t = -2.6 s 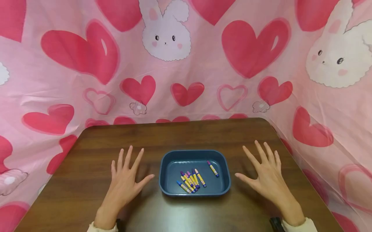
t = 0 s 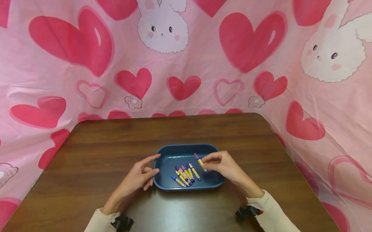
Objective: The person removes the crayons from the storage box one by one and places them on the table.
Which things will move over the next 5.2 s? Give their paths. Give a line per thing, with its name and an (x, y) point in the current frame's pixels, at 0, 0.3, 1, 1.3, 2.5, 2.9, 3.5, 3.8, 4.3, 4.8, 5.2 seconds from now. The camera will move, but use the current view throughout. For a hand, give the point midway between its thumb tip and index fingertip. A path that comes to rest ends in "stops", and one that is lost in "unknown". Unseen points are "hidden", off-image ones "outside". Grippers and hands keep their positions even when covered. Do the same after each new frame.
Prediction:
purple crayon with yellow wrapper: (202, 164) (214, 163) (228, 165) (227, 168) stops
blue plastic storage box: (189, 168) (185, 167) (181, 167) stops
left hand: (159, 165) (154, 165) (150, 165) stops
right hand: (202, 166) (215, 165) (229, 167) (228, 172) (229, 166) (224, 159) (199, 158) (190, 163) (189, 174) stops

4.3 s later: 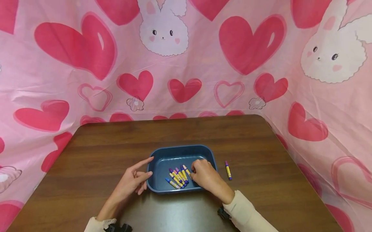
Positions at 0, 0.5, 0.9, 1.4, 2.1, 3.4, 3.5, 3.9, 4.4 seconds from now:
pale pink crayon with yellow wrapper: (188, 172) (190, 171) (190, 172) (190, 172) (189, 164) (233, 160) (234, 162) (233, 169) (231, 170)
right hand: (190, 176) (194, 177) (193, 176) (192, 176) (189, 167) (234, 161) (235, 164) (233, 171) (233, 172)

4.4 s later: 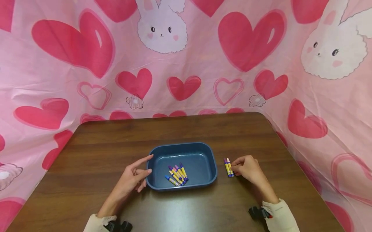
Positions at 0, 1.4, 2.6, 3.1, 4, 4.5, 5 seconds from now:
right hand: (232, 169) (217, 161) (190, 167) (183, 175) (186, 172) (191, 173) (193, 174)

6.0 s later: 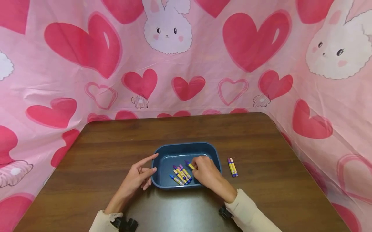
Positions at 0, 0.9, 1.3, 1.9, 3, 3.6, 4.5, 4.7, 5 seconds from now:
dark blue crayon with yellow wrapper: (192, 167) (204, 164) (210, 160) (230, 157) (236, 167) stops
right hand: (193, 169) (205, 166) (212, 165) (232, 161) (238, 169) (237, 169) (240, 165) (239, 163) (233, 163)

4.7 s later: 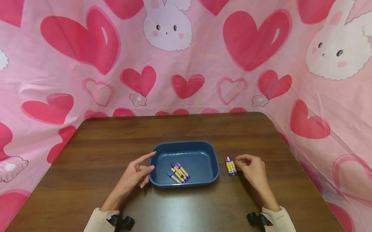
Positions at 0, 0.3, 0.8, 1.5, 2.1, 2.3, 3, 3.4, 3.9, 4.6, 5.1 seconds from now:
lilac crayon with yellow wrapper: (184, 171) (184, 171) (184, 171) (184, 171) (184, 171) (184, 171) (184, 170) (185, 170) (186, 172) (184, 165) (191, 163)
right hand: (237, 162) (231, 162) (221, 162) (195, 162) (185, 164) (183, 168) (184, 172) (185, 172) (188, 174) (184, 168) (191, 166)

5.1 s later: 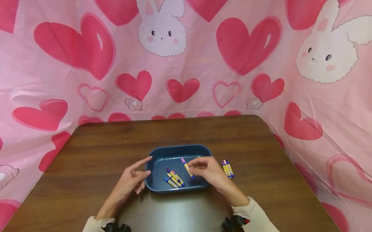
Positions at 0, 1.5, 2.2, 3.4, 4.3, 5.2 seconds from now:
lilac crayon with yellow wrapper: (187, 167) (233, 163) (233, 166) stops
right hand: (187, 170) (234, 164) (234, 168) (232, 164) (205, 162) (172, 174)

